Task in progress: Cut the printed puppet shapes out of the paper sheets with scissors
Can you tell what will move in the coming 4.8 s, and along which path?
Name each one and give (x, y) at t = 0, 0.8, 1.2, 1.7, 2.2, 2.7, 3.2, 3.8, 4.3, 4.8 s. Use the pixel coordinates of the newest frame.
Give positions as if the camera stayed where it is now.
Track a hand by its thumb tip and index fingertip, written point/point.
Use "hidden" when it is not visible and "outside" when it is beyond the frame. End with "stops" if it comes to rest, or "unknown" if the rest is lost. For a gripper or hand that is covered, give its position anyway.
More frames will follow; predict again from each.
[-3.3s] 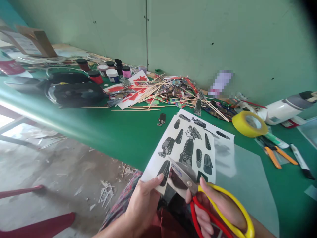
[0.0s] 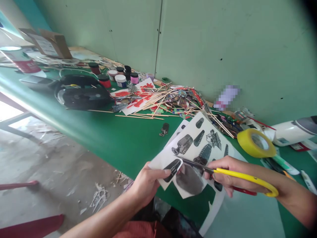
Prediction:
scissors with red and yellow handles: hidden hidden (214, 166) (214, 165) (210, 166) (206, 166) (199, 150) (233, 176) (251, 229) outside
paper sheet printed with dark puppet shapes: (196, 152) (196, 150) (196, 150) (196, 151) (193, 152) (194, 151) (206, 158) stops
small paper piece with one dark puppet shape: hidden hidden hidden hidden hidden hidden (174, 163) (166, 167) (149, 188) (173, 215)
left hand: (172, 173)/(179, 166) (172, 173)/(181, 162) (175, 173)/(182, 163) (174, 173)/(183, 161) (176, 173)/(186, 157) (175, 174)/(185, 161) (181, 168)/(186, 159) (174, 169)/(173, 162) (156, 197)/(152, 183) (167, 216)/(170, 213)

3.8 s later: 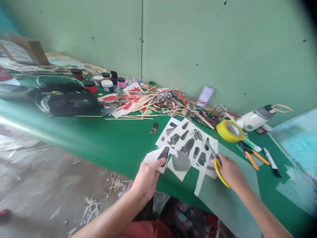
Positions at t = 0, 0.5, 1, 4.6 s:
scissors with red and yellow handles: (216, 161) (230, 197) (240, 210) (184, 237)
small paper piece with one dark puppet shape: (158, 158) (145, 178) (167, 197) (173, 193)
left hand: (165, 158)/(164, 153) (151, 184)/(147, 174) (163, 198)/(165, 196) (176, 194)/(174, 202)
right hand: (214, 160)/(216, 156) (219, 196)/(227, 188) (238, 216)/(239, 208) outside/(172, 223)

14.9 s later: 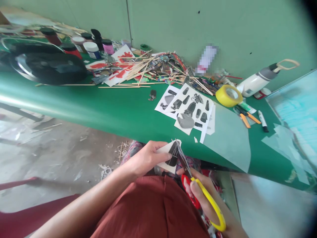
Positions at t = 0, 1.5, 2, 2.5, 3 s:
right hand: (190, 179)/(180, 177) (186, 179)/(180, 178) (187, 179)/(181, 179) (183, 180)/(178, 173) (186, 180)/(181, 177)

